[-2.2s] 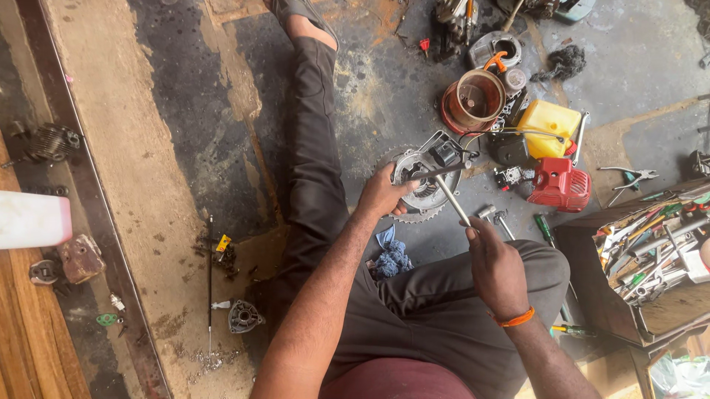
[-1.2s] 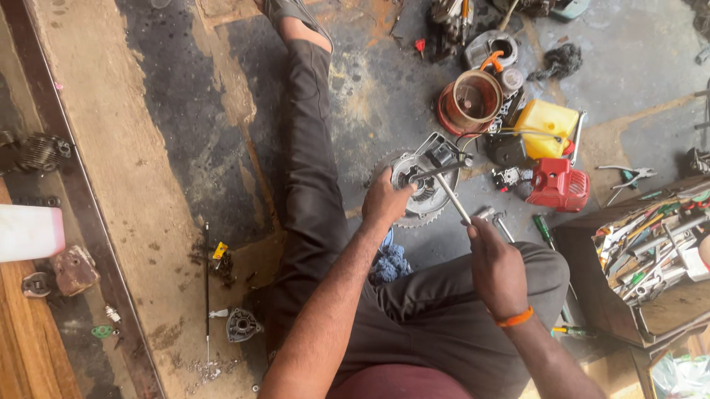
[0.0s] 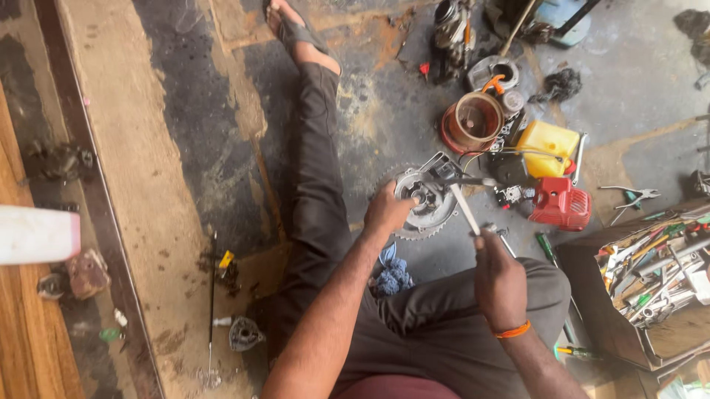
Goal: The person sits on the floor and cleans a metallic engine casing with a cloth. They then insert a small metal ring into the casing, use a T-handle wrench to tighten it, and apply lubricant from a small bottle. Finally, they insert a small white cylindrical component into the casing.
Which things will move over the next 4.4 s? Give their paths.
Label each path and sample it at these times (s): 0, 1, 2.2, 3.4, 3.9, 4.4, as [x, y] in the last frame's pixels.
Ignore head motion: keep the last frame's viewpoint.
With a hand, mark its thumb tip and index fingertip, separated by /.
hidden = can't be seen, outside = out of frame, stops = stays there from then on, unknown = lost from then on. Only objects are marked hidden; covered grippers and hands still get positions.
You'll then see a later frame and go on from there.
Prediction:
silver engine casing: [428, 194] [424, 196] [442, 251] [460, 293] [459, 290] [451, 293]
T-handle wrench: [475, 229] [514, 279] [432, 251] stops
left hand: [417, 200]/[402, 182] [405, 209]/[402, 195] [412, 270]/[407, 241] [450, 329]/[403, 247] [450, 326]/[422, 246] [440, 326]/[415, 248]
right hand: [477, 243]/[475, 234] [511, 279]/[501, 271] [466, 315]/[458, 295] [487, 337]/[450, 286] [462, 345]/[444, 287] [453, 350]/[437, 292]

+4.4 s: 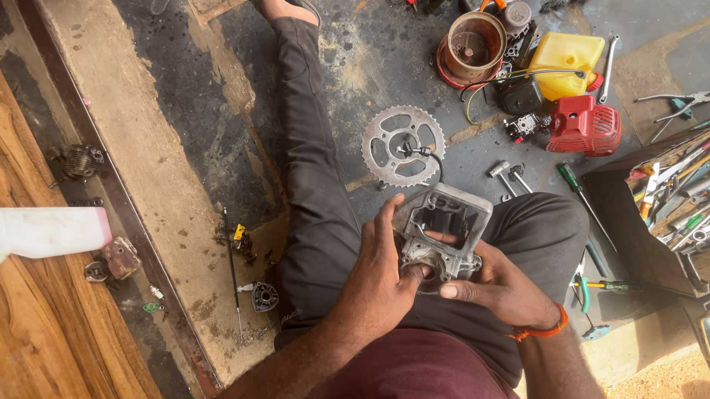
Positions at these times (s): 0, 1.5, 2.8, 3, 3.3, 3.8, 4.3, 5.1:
silver engine casing: [438, 236] [447, 247] [436, 252] [436, 250] [447, 249] [449, 247] [451, 245] [454, 249]
left hand: [427, 270]/[394, 195] [440, 278]/[396, 213] [418, 286]/[387, 216] [419, 285]/[387, 214] [432, 286]/[394, 212] [439, 283]/[398, 210] stops
right hand: [444, 292]/[430, 238] [489, 274]/[449, 237] [444, 303]/[428, 253] [443, 302]/[429, 251] [466, 293]/[444, 245] [465, 293]/[447, 243] [459, 293]/[447, 243] [492, 289]/[462, 242]

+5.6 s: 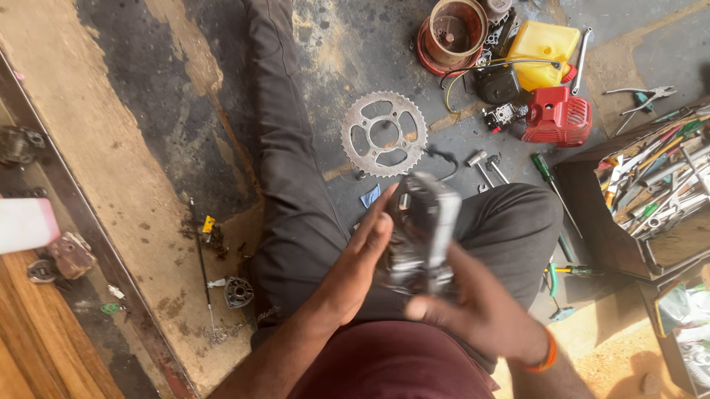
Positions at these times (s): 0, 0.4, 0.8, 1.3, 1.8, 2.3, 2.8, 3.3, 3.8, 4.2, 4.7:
silver engine casing: [419, 233] [367, 240] [366, 237] [361, 240] [368, 233] [377, 233] [377, 226] [370, 215] [386, 114] [390, 112] [384, 112]
left hand: [386, 228]/[400, 194] [351, 235]/[423, 197] [351, 202]/[427, 202] [340, 194]/[432, 207] [351, 188]/[435, 197] [359, 173]/[444, 194] [345, 192]/[435, 191] [361, 192]/[399, 176] [358, 145]/[356, 137] [374, 122]/[376, 113] [390, 130]/[383, 132]
right hand: [422, 308]/[420, 236] [428, 283]/[435, 258] [416, 283]/[433, 259] [413, 290]/[433, 265] [418, 277]/[433, 252] [422, 271]/[429, 248] [427, 263]/[429, 249] [413, 235]/[399, 238] [404, 142]/[404, 144] [398, 153]/[400, 155] [479, 225]/[525, 197]

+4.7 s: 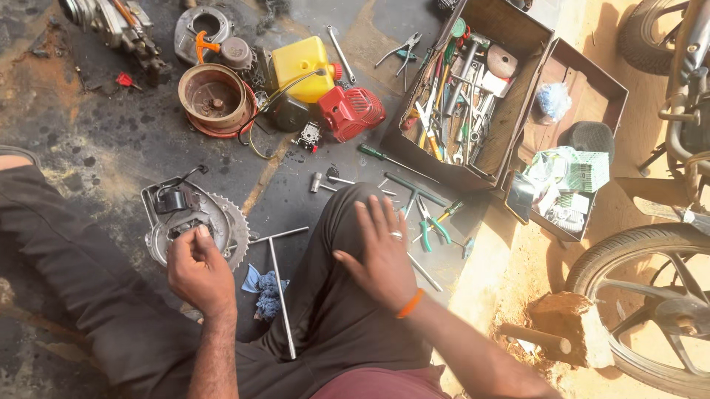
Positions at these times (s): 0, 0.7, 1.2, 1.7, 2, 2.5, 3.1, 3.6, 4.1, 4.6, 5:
long green-handled screwdriver: [393, 162] [380, 163] [308, 137] [205, 202] [204, 200] [208, 211] [157, 236] [113, 252] [144, 233] [186, 215] [199, 211]
left hand: [205, 229]/[201, 233] [238, 243]/[225, 254] [225, 231]/[190, 231] [232, 229]/[193, 223] [227, 227]/[198, 219] [209, 238]/[198, 224] [191, 249]/[186, 237] [174, 248]/[175, 245] [185, 243]/[185, 233] [201, 238]/[192, 225] [209, 235]/[197, 221]
right hand: [336, 255]/[350, 209] [364, 163]/[372, 145] [313, 138]/[322, 118] [183, 210]/[176, 183] [176, 214]/[166, 184] [196, 211]/[193, 170] [379, 184]/[384, 173] [406, 244]/[411, 237] [365, 245]/[371, 242] [420, 228]/[407, 224] [405, 188]/[393, 179]

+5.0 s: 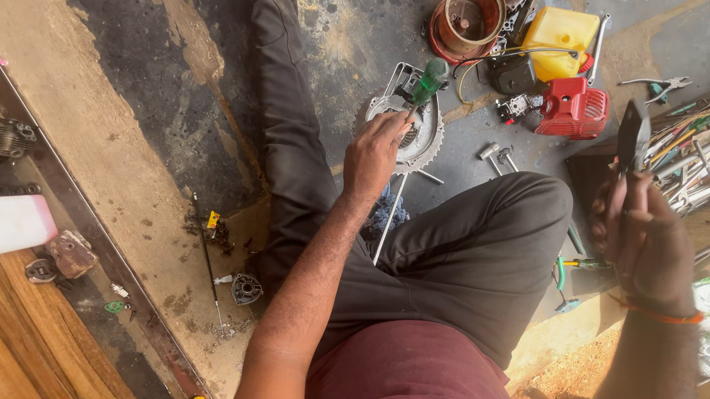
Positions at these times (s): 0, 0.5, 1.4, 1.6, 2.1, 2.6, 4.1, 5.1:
pink-handled combination pliers: [628, 172] [511, 90] [519, 94] [562, 94] [561, 93] [574, 84] [574, 97] [609, 115]
right hand: [630, 213]/[616, 197] [518, 147]/[555, 71] [521, 144]/[564, 75] [527, 144]/[566, 76] [543, 150]/[575, 86] [557, 144]/[583, 77] [534, 157]/[603, 86] [559, 164]/[606, 90]

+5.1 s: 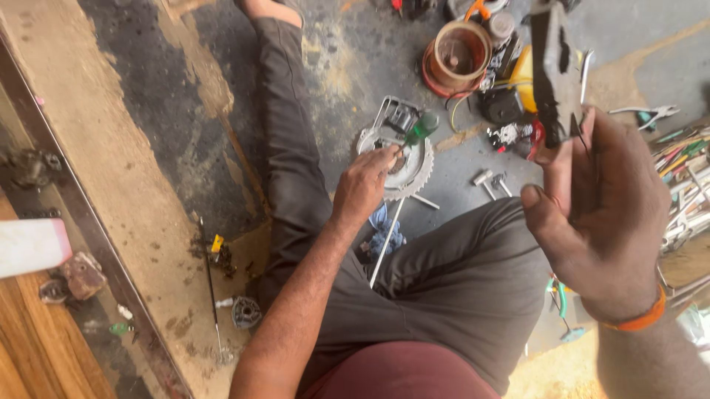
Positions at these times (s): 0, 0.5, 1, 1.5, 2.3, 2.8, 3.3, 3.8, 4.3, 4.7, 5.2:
long green-handled screwdriver: [406, 144] [400, 140] [394, 136] [399, 138] [411, 140] [377, 128] [394, 131] [398, 129] [371, 129] [562, 163] hidden
pink-handled combination pliers: [564, 144] [523, 143] [523, 140] [530, 137] [483, 137] [541, 144] [551, 135] [494, 147] [478, 138] [570, 189] hidden
left hand: [390, 165]/[395, 145] [392, 158]/[393, 144] [393, 159]/[393, 146] [395, 161]/[393, 144] [397, 160]/[398, 141] [384, 156]/[386, 141] [392, 159]/[391, 142] [390, 159]/[390, 140] [385, 158]/[385, 145] [396, 168]/[374, 146] [376, 162]/[367, 145]
right hand: [525, 188]/[559, 122] [511, 192]/[508, 151] [509, 187]/[506, 148] [513, 184]/[517, 140] [498, 182]/[529, 113] [517, 191]/[541, 137] [522, 187]/[553, 126] [492, 186]/[518, 126] [435, 162]/[447, 153] [531, 162]/[552, 151] [521, 256]/[519, 252]

